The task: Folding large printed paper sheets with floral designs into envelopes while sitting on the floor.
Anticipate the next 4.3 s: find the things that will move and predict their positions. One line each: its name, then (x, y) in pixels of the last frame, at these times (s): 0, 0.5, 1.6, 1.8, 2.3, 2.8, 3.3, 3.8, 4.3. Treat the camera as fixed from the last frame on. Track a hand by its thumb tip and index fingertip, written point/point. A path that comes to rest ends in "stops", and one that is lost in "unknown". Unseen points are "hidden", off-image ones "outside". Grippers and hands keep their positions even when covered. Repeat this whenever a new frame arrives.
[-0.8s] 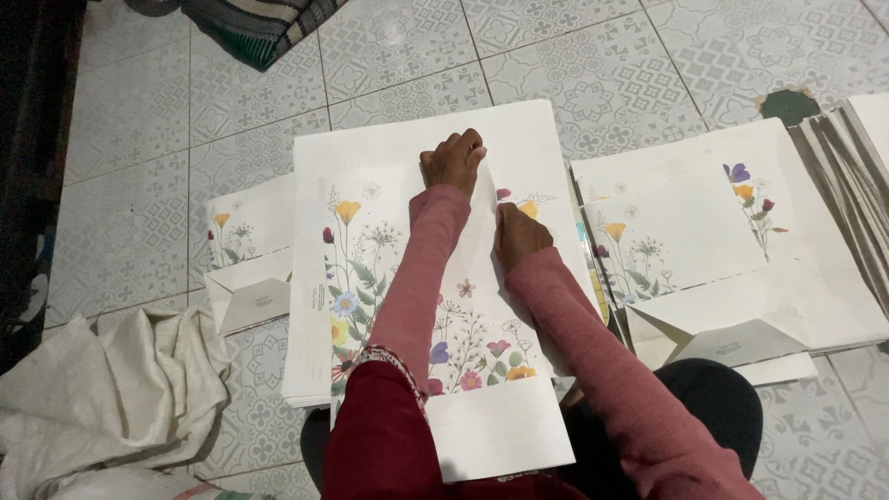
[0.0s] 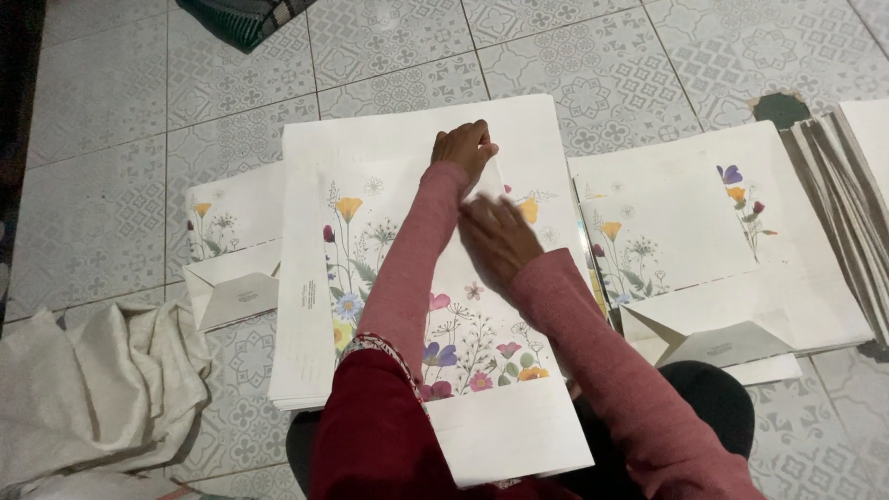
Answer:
large floral printed paper sheet: (447, 319) (436, 317) (428, 287) (435, 286) (452, 283) (447, 276) (447, 275) (412, 245) (417, 236)
left hand: (492, 148)/(483, 149) (496, 145)/(490, 145) (480, 261)/(482, 228) (486, 259)/(508, 237) (545, 290)/(532, 246) (551, 307)/(533, 240) (550, 302)/(551, 277) (512, 247)/(511, 246) (528, 246)/(523, 240)
right hand: (469, 237)/(461, 213) (507, 313)/(475, 296) (554, 390)/(557, 369) (539, 399)/(551, 404) (552, 398)/(563, 416) (562, 391)/(572, 397) (558, 381)/(571, 362) (534, 317)/(535, 295) (519, 329)/(504, 314)

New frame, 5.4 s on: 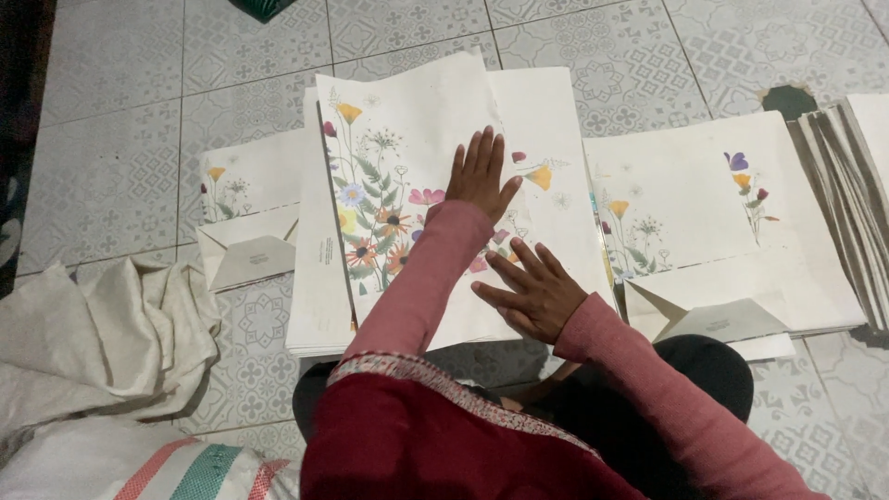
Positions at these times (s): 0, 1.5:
large floral printed paper sheet: (422, 206) (447, 204)
left hand: (520, 177)/(500, 140) (382, 278)/(382, 244)
right hand: (504, 310)/(476, 287) (538, 179)/(542, 185)

